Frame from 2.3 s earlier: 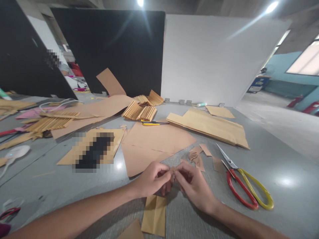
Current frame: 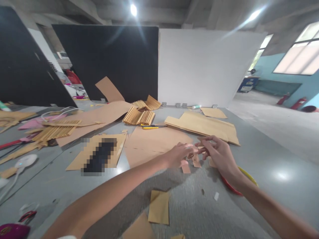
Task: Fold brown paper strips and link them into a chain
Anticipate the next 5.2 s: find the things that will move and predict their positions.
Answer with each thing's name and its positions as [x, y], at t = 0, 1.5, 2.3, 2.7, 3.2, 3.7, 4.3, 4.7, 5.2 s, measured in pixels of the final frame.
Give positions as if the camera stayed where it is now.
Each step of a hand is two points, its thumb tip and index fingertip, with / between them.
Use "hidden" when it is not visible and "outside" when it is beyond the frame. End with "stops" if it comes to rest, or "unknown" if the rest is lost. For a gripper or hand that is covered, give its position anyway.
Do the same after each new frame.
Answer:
small folded brown paper strip: [201, 139] [198, 171] [192, 169] [192, 168] [191, 175] [191, 180] [191, 176] [196, 162] [192, 166]
chain of folded brown paper links: [195, 152] [182, 169] [182, 172] [184, 171] [186, 171] [186, 179] [187, 175] [185, 158] [186, 162]
left hand: [188, 163]/[198, 156] [190, 181]/[187, 171] [194, 186]/[196, 157] [196, 186]/[198, 159] [184, 175]/[194, 154] [194, 185]/[194, 163] [197, 187]/[197, 164] [190, 163]/[188, 155] [188, 161]/[191, 154]
right hand: [201, 139]/[202, 142] [210, 177]/[200, 168] [195, 169]/[194, 168] [199, 169]/[193, 171] [201, 178]/[196, 183] [201, 187]/[195, 189] [195, 179]/[195, 185] [197, 162]/[197, 168] [191, 168]/[192, 168]

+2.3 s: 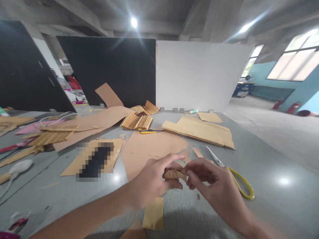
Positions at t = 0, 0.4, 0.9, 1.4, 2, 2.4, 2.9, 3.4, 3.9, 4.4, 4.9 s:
small folded brown paper strip: [184, 172] [184, 171] [183, 178] [183, 183] [184, 179] [188, 165] [185, 170] [185, 167] [182, 173] [185, 172] [198, 170]
chain of folded brown paper links: [173, 175] [175, 174] [177, 173] [177, 182] [179, 178] [177, 161] [178, 165] [177, 166] [177, 170] [179, 172] [184, 181]
left hand: [186, 189]/[188, 161] [188, 189]/[190, 162] [177, 178]/[186, 158] [187, 188]/[187, 167] [189, 190]/[189, 168] [182, 167]/[182, 159] [180, 164]/[184, 158] [184, 176]/[186, 164] [176, 171]/[189, 169] [183, 170]/[187, 179] [187, 183]/[192, 182]
right hand: [187, 172]/[186, 171] [191, 173]/[185, 174] [192, 181]/[188, 186] [193, 190]/[186, 191] [188, 182]/[187, 188] [189, 165]/[190, 172] [184, 171]/[185, 171] [184, 172]/[187, 173] [184, 173]/[182, 174] [194, 177]/[188, 176] [203, 170]/[203, 175]

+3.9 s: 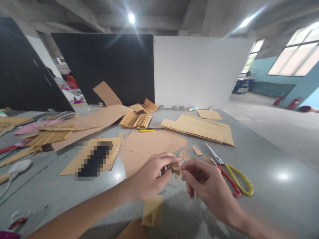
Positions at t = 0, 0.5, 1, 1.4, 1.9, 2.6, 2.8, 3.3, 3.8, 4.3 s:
small folded brown paper strip: [180, 171] [184, 170] [196, 168] [197, 164] [191, 181] [189, 184] [189, 184] [200, 172] [190, 182] [190, 179]
chain of folded brown paper links: [174, 168] [176, 170] [181, 180] [184, 186] [182, 184] [180, 183] [180, 182] [182, 178] stops
left hand: [174, 169]/[188, 166] [181, 168]/[185, 176] [185, 181]/[191, 180] [186, 196]/[190, 181] [186, 194]/[190, 180] [186, 193]/[191, 179] [185, 193]/[191, 179] [183, 187]/[187, 175] [184, 192]/[187, 178] [182, 187]/[189, 177]
right hand: [183, 171]/[181, 172] [192, 174]/[187, 174] [201, 168]/[201, 172] [209, 175]/[197, 167] [198, 191]/[190, 185] [199, 190]/[189, 186] [200, 189]/[190, 186] [208, 174]/[200, 164] [201, 185]/[192, 186] [198, 179]/[193, 184]

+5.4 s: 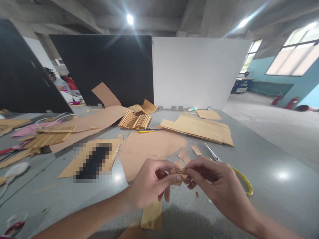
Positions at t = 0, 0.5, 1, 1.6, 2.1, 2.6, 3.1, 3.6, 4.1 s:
small folded brown paper strip: [184, 174] [184, 177] hidden hidden hidden hidden hidden hidden [176, 169]
chain of folded brown paper links: [176, 172] [176, 176] [181, 174] [181, 174] [179, 168] [173, 164] [173, 164] [172, 166] [164, 161]
left hand: [185, 177]/[185, 181] [182, 178]/[185, 181] [185, 200]/[181, 150] [183, 191]/[188, 166] [180, 172]/[181, 152] [177, 169]/[179, 163] [174, 177]/[178, 156] [171, 173]/[175, 159] [166, 158]/[167, 158]
right hand: [186, 171]/[186, 175] [193, 178]/[188, 181] [211, 211]/[189, 199] [211, 209]/[188, 195] [202, 194]/[186, 183] [183, 179]/[175, 172] [175, 170]/[175, 169] [175, 171]/[175, 174] [178, 171]/[177, 166]

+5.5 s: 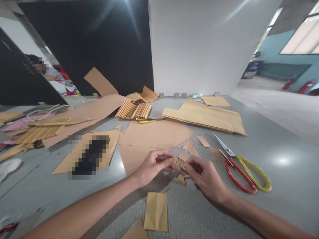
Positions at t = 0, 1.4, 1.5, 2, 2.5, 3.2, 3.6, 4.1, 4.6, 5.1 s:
left hand: [175, 161]/[177, 160] [176, 167]/[180, 159] [177, 172]/[179, 159] [177, 174]/[180, 160] [177, 165]/[182, 155] [177, 163]/[178, 159] [179, 168]/[177, 157] [179, 168]/[179, 158] [179, 167]/[177, 177] [178, 166]/[178, 177]
right hand: [183, 163]/[187, 174] [188, 175]/[183, 176] [188, 176]/[184, 178] [189, 175]/[188, 179] [186, 180]/[183, 177] [184, 171]/[187, 169] [185, 168]/[182, 160] [184, 168]/[181, 157] [181, 173]/[177, 157] [181, 174]/[178, 158]

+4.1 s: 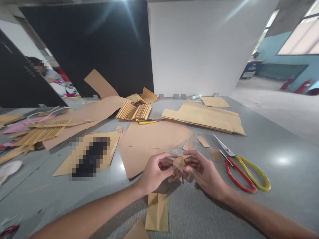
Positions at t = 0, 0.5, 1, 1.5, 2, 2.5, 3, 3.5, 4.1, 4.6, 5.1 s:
chain of folded brown paper links: [179, 164] [180, 165] [180, 165] [180, 162] [180, 163] [179, 166] [180, 162] [181, 165] [181, 168] [178, 167] [175, 170]
left hand: [179, 169]/[180, 158] [180, 167]/[178, 177] [179, 166]/[178, 177] [178, 164]/[178, 174] [178, 162]/[179, 175] [181, 166]/[178, 177] [182, 166]/[180, 167] [179, 167]/[177, 172] [181, 176]/[185, 161] [184, 175]/[186, 160] [183, 181]/[184, 164]
right hand: [184, 168]/[182, 157] [181, 173]/[177, 158] [181, 174]/[178, 159] [182, 172]/[181, 151] [185, 169]/[180, 156] [184, 171]/[179, 159] [183, 170]/[180, 152] [186, 167]/[180, 157] [186, 163]/[180, 161] [185, 165]/[182, 167] [183, 173]/[179, 167]

